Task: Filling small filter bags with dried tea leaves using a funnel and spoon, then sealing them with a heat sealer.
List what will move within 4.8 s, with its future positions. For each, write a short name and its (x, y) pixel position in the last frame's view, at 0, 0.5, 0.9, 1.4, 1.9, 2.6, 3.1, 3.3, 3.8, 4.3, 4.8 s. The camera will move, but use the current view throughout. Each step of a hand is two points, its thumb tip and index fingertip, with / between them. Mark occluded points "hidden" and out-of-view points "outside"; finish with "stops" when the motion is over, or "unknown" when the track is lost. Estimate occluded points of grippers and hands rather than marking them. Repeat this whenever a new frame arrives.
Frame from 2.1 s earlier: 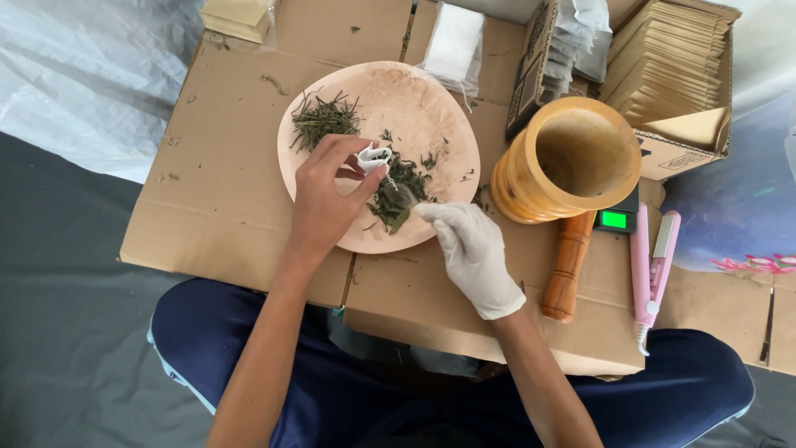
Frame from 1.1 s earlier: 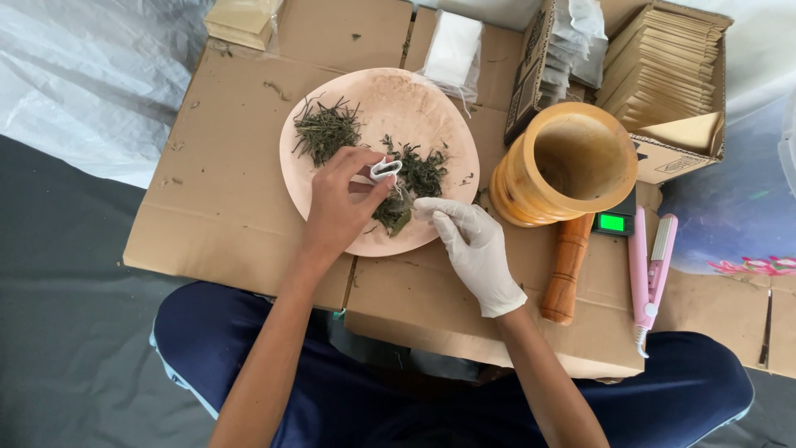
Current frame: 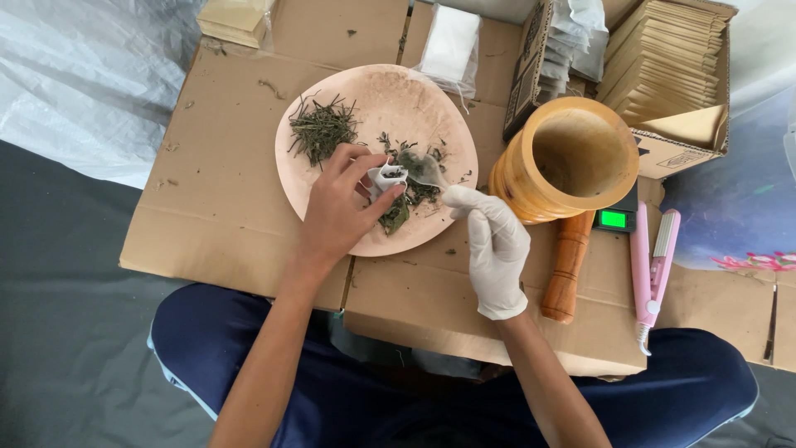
small white filter bag: (388, 178) (386, 176) (366, 160) (352, 153) (351, 157) (360, 165) (373, 174) (372, 175) (364, 165) (379, 179) (364, 165)
clear plastic spoon: (430, 175) (414, 171) (428, 169) (393, 185) (400, 187) (415, 202) (412, 200) (414, 193) (403, 230) (402, 218) (414, 194)
left hand: (401, 188)/(389, 159) (403, 187)/(389, 159) (384, 168)/(368, 144) (364, 158)/(352, 136) (364, 164)/(352, 142) (375, 176)/(361, 152) (382, 187)/(372, 163) (379, 187)/(372, 163) (376, 174)/(372, 152) (385, 184)/(388, 169) (378, 176)/(371, 150)
right hand: (470, 208)/(447, 195) (441, 213)/(430, 196) (460, 211)/(446, 188) (420, 216)/(398, 203) (424, 216)/(411, 204) (447, 217)/(430, 218) (445, 213)/(430, 214) (453, 209)/(435, 212) (454, 213)/(439, 223) (443, 204)/(428, 203) (469, 193)/(444, 190)

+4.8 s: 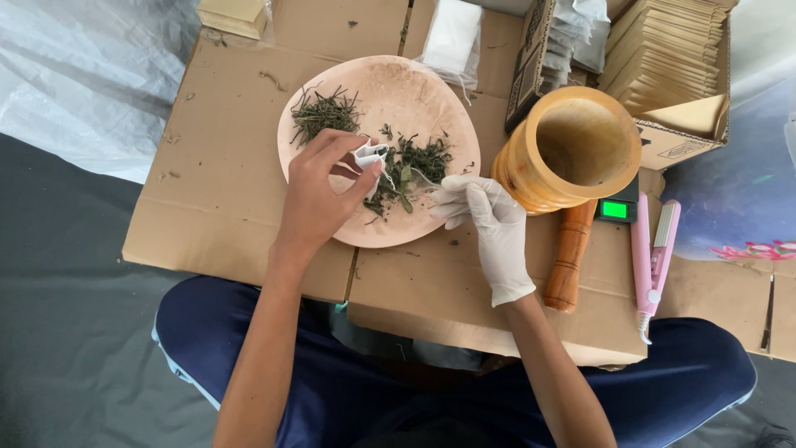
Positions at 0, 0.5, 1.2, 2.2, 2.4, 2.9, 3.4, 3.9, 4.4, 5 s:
small white filter bag: (369, 156) (384, 165) (386, 168) (384, 167) (383, 166) (388, 170) (387, 169) (390, 165) (391, 163) (387, 168)
clear plastic spoon: (419, 185) (443, 165) (429, 160) (412, 149) (422, 149) (414, 154) (407, 170) (409, 169) (414, 158) hidden
left hand: (383, 167)/(376, 141) (396, 178)/(388, 147) (397, 181)/(387, 154) (399, 177)/(385, 155) (398, 178)/(385, 154) (394, 186)/(386, 155) (399, 183)/(388, 156) (395, 174)/(388, 151) (395, 171)/(387, 146) (387, 173)/(370, 159)
right hand: (475, 185)/(449, 181) (515, 184)/(480, 176) (490, 174)/(455, 174) (445, 191)/(428, 174) (461, 189)/(440, 174) (459, 195)/(441, 180) (434, 205)/(419, 187) (439, 196)/(424, 189) (455, 191)/(435, 183) (433, 186)/(404, 178)

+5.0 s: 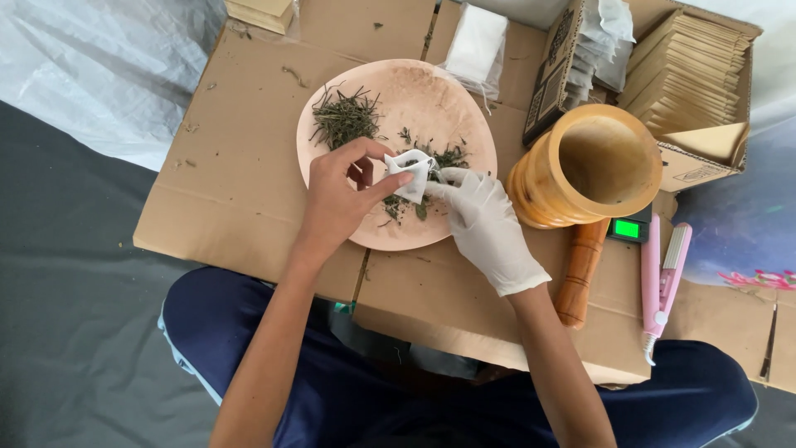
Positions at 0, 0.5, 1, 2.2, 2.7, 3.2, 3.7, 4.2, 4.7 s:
small white filter bag: (409, 174) (411, 172) (410, 179) (416, 184) (415, 190) (414, 184) (420, 196) (412, 185) (403, 178)
left hand: (409, 179)/(393, 164) (416, 186)/(411, 161) (414, 187)/(417, 164) (415, 175)/(417, 174) (421, 178)/(419, 179) (423, 201)/(413, 190) (448, 216)/(437, 158) (430, 199)/(428, 162) (407, 192)/(406, 159)
right hand: (452, 195)/(424, 185) (434, 200)/(416, 172) (423, 187)/(421, 181) (414, 199)/(410, 194) (414, 197)/(414, 192) (431, 189)/(439, 171) (411, 203)/(429, 180) (432, 191)/(427, 182) (440, 185)/(457, 170)

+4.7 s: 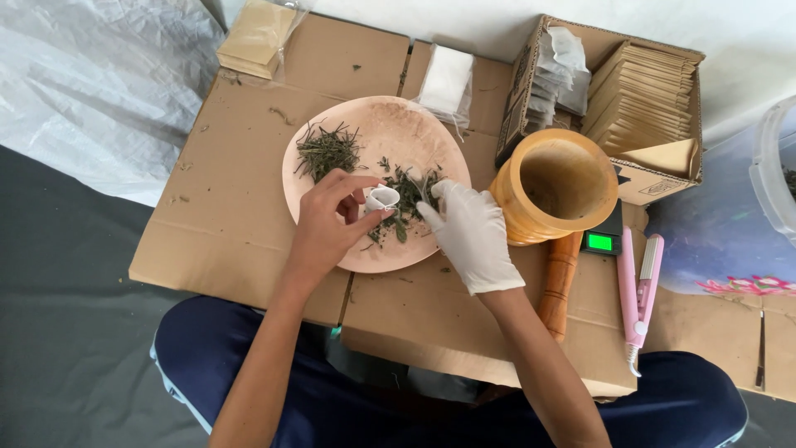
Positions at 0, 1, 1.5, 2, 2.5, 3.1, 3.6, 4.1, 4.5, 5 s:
small white filter bag: (382, 200) (370, 204) (380, 207) (378, 203) (378, 204) (392, 189) (378, 182) (400, 189) (395, 191) (382, 186)
clear plastic spoon: hidden (429, 196) (416, 214) (422, 224) (421, 219) (405, 243) (420, 240) (424, 224) (423, 217) (429, 210)
left hand: (387, 214)/(383, 184) (378, 223)/(373, 194) (385, 225)/(381, 198) (385, 221)/(378, 195) (384, 225)/(377, 192) (401, 201)/(401, 173) (389, 196)/(384, 165) (403, 204)/(403, 175) (400, 207)/(397, 178) (393, 203)/(382, 174)
right hand: (420, 207)/(435, 192) (450, 212)/(446, 205) (443, 242)/(439, 234) (462, 248)/(458, 248) (452, 244)/(449, 240) (441, 255)/(427, 246) (453, 254)/(441, 246) (451, 233)/(441, 224) (450, 241)/(440, 222) (473, 218)/(461, 209)

